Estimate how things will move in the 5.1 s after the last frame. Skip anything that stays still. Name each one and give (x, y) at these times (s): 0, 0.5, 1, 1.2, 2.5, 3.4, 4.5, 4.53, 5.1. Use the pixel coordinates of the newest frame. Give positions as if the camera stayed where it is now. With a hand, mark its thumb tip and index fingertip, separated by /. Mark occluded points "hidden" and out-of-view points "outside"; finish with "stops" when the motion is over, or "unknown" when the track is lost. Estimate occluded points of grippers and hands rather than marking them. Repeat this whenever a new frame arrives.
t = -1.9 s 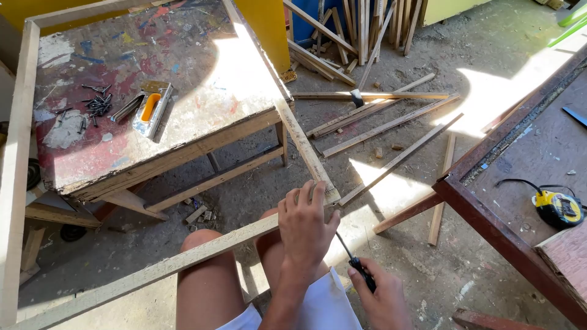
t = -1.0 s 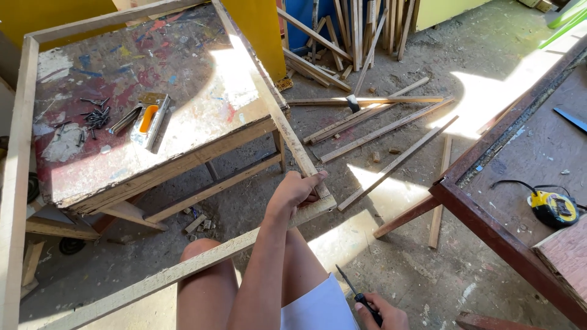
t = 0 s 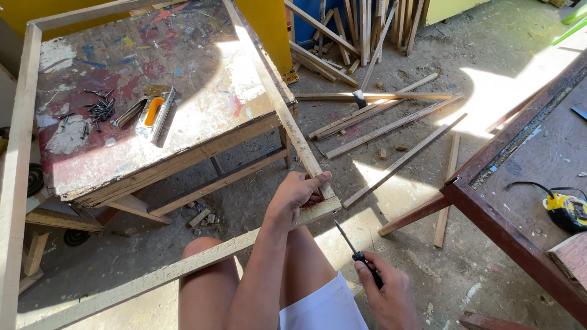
black screwdriver handle: (369, 270) (367, 264) (367, 263) (366, 263) (356, 268) stops
left hand: (331, 172)/(324, 185) (331, 172)/(325, 184) (329, 173)/(323, 183) (328, 171)/(312, 191) stops
right hand: (358, 265)/(356, 259) (357, 259)/(357, 252) (356, 258)/(359, 249) (355, 259)/(359, 249) (342, 260)/(349, 256) (347, 258)/(351, 249) (358, 244)/(357, 271) (358, 244)/(357, 270) (345, 260)/(349, 265)

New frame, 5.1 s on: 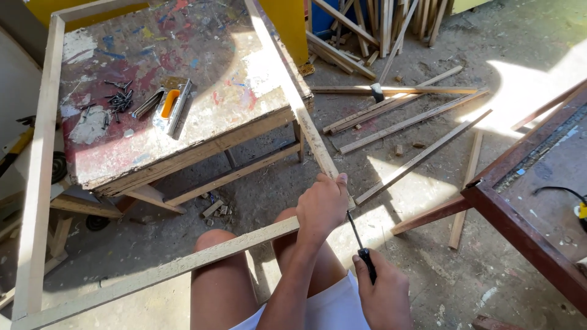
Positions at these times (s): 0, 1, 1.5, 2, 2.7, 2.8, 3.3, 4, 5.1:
right hand: (357, 259)/(360, 264) (359, 250)/(375, 278) (368, 240)/(371, 266) (354, 254)/(355, 273) (357, 239)/(358, 268) (359, 235)/(359, 265) (367, 231)/(367, 257) (356, 250)/(362, 265) (373, 238)/(368, 261)

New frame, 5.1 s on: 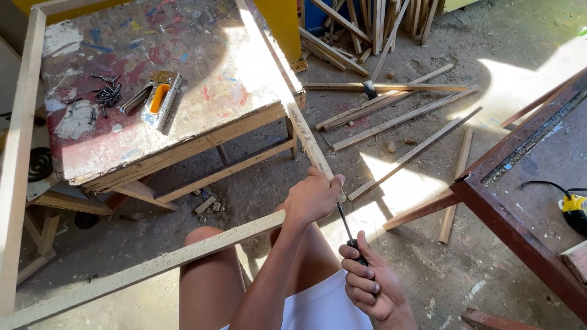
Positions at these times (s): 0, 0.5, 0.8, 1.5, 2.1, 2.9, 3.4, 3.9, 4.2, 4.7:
rectangular wooden frame: (183, 255) (188, 254) (187, 257) (184, 259) (192, 257) (197, 260) (195, 259) stops
black screwdriver handle: (361, 259) (368, 258) (369, 254) (368, 257) (372, 257) (381, 253) (374, 259) (372, 266) (379, 274) (387, 312)
metal screwdriver shaft: (345, 221) (352, 221) (353, 220) (352, 223) (355, 223) (364, 221) (359, 225) (357, 228) (370, 231) (377, 267)
left hand: (340, 174)/(319, 184) (344, 173)/(321, 181) (344, 173)/(323, 181) (344, 176)/(320, 179) (346, 175)/(326, 183) (356, 172)/(332, 184) (348, 176)/(329, 184) (348, 176)/(331, 189) (347, 177)/(331, 192) (347, 192)/(347, 188)
right hand: (362, 233)/(358, 256) (356, 250)/(349, 247) (359, 245)/(359, 241) (357, 239)/(367, 273) (372, 231)/(371, 260) (371, 248)/(383, 261) (371, 236)/(371, 266) (378, 244)/(368, 269) (367, 269)/(365, 268) (375, 307)/(372, 308)

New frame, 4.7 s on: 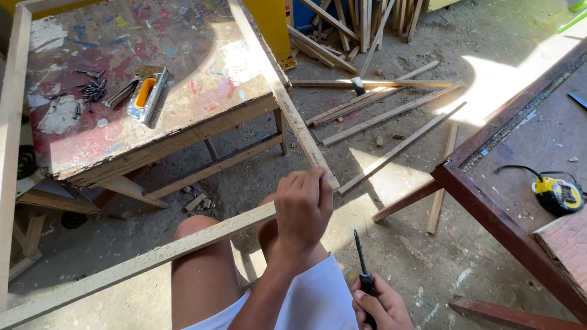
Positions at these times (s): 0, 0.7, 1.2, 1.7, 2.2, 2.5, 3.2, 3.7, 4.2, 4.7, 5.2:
black screwdriver handle: (369, 295) (375, 302) (360, 303) (347, 320) (342, 314) (339, 315) (338, 316) (342, 321) (344, 318) (346, 325) (343, 324)
metal screwdriver shaft: (360, 252) (342, 253) (328, 252) (276, 249) (270, 256) (268, 255) (269, 266) (270, 273) (282, 282) (290, 284) (310, 301)
left hand: (326, 177)/(327, 173) (329, 230)/(332, 232) (316, 238)/(333, 245) (233, 213)/(248, 214) (227, 229)/(240, 226) (222, 233)/(234, 228) (230, 244)/(243, 242) (217, 251)/(231, 246) (244, 268)/(260, 265) (270, 280)/(290, 275) (311, 294)/(322, 294)
right hand: (357, 290)/(355, 292) (411, 284)/(360, 277) (372, 293)/(345, 284) (361, 316)/(335, 308) (354, 312)/(334, 299) (348, 313)/(332, 302) (344, 313)/(330, 301) (350, 322)/(336, 310) (348, 324)/(338, 307) (353, 325)/(339, 312) (348, 326)/(335, 311)

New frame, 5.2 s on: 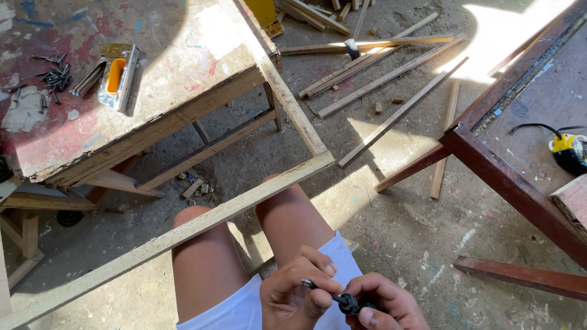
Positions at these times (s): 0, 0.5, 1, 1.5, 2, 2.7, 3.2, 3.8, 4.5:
black screwdriver handle: (359, 308) (359, 315) (368, 277) (354, 221) (354, 222) (353, 217) (353, 217) (348, 217) (354, 227)
metal screwdriver shaft: (323, 291) (320, 287) (345, 242) (338, 187) stops
left hand: (325, 294)/(336, 289) (320, 282)/(332, 285) (343, 233)/(347, 231) (318, 189)/(320, 183) (316, 171)/(311, 160) stops
right hand: (364, 311)/(348, 295) (352, 315)/(341, 305) (359, 273)/(348, 267) (346, 216)/(336, 213) (346, 210)/(334, 210) (342, 213)/(345, 206) (341, 210)/(344, 214) (332, 207)/(339, 214) (346, 197)/(335, 212)

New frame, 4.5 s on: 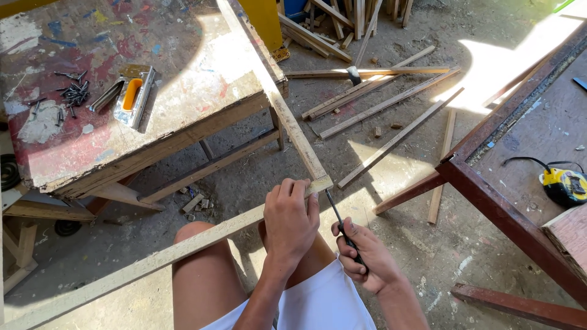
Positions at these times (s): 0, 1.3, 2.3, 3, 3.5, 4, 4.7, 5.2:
black screwdriver handle: (353, 249) (350, 235) (352, 244) (354, 242) (351, 240) (352, 242) (367, 265) (373, 268)
metal screwdriver shaft: (334, 208) (334, 204) (334, 207) (336, 210) (334, 210) (334, 208) (357, 222) (377, 229)
left hand: (313, 194)/(309, 184) (312, 190)/(310, 178) (311, 192)/(309, 180) (308, 202)/(310, 182) (307, 201)/(307, 186) (306, 197)/(306, 183) (314, 194)/(304, 184) (319, 154)/(309, 171)
right hand: (346, 220)/(335, 234) (339, 224)/(350, 251) (348, 220)/(347, 245) (342, 236)/(347, 236) (340, 231)/(354, 258) (349, 218)/(349, 247) (361, 242)/(354, 256) (368, 250)/(364, 260)

